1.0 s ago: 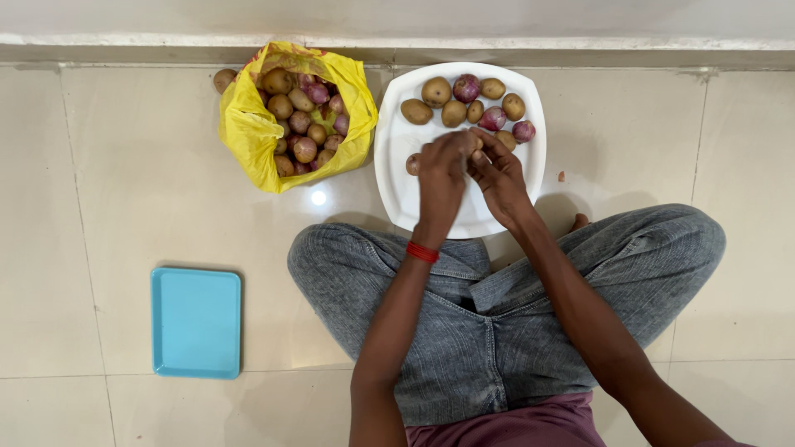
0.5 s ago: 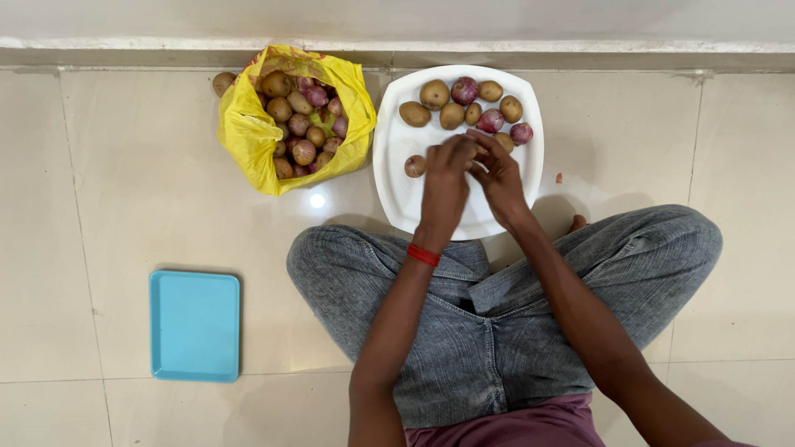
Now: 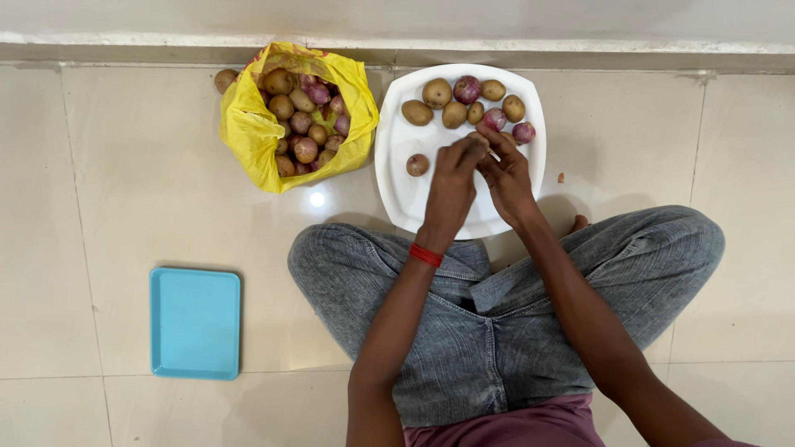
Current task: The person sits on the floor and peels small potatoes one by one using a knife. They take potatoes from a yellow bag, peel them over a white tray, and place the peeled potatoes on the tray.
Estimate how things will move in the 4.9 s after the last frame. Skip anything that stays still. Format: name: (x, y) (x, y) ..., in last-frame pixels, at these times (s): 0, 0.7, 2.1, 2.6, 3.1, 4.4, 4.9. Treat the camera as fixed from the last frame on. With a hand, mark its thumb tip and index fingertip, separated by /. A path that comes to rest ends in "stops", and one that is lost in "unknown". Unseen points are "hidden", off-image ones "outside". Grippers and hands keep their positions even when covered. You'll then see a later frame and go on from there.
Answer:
left hand: (470, 167)/(483, 145) (452, 151)/(463, 131) (454, 159)/(465, 134) (462, 155)/(464, 141) (469, 162)/(478, 145) (461, 164)/(473, 149) (471, 171)/(482, 149)
right hand: (477, 157)/(477, 130) (481, 154)/(470, 136) (465, 171)/(474, 127) (493, 144)/(481, 126) (483, 152)/(476, 132) (489, 150)/(478, 137) (495, 144)/(475, 146)

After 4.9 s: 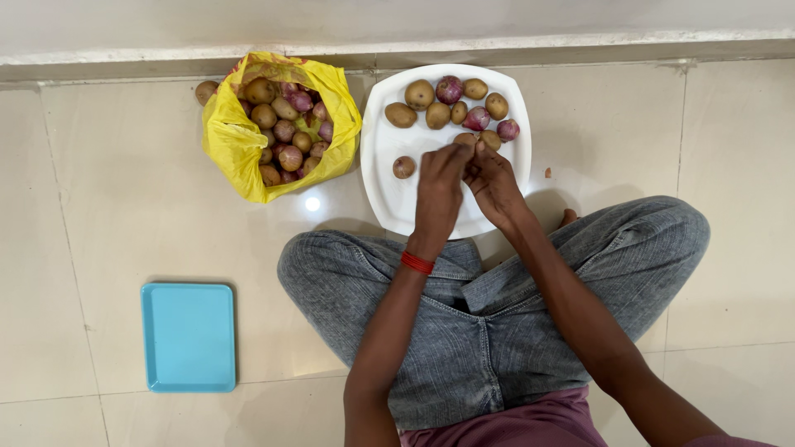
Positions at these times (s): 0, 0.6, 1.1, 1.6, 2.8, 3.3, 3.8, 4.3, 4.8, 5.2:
small brown potato: (466, 145) (466, 144) (462, 147) (460, 149) (461, 154) (461, 156) (477, 162) (477, 167) (482, 165) (476, 173)
left hand: (458, 170)/(468, 148) (463, 167)/(471, 148) (453, 179)/(467, 152) (453, 180)/(471, 146) (442, 152)/(451, 137) (440, 149)/(446, 137) (448, 155)/(440, 143) (439, 151)/(434, 143) (430, 147)/(428, 144) (423, 143)/(420, 134)
right hand: (481, 143)/(462, 145) (477, 146)/(461, 138) (459, 166)/(461, 135) (460, 170)/(460, 138) (485, 144)/(459, 142) (486, 144)/(460, 151) (482, 140)/(470, 140) (465, 153)/(458, 147) stops

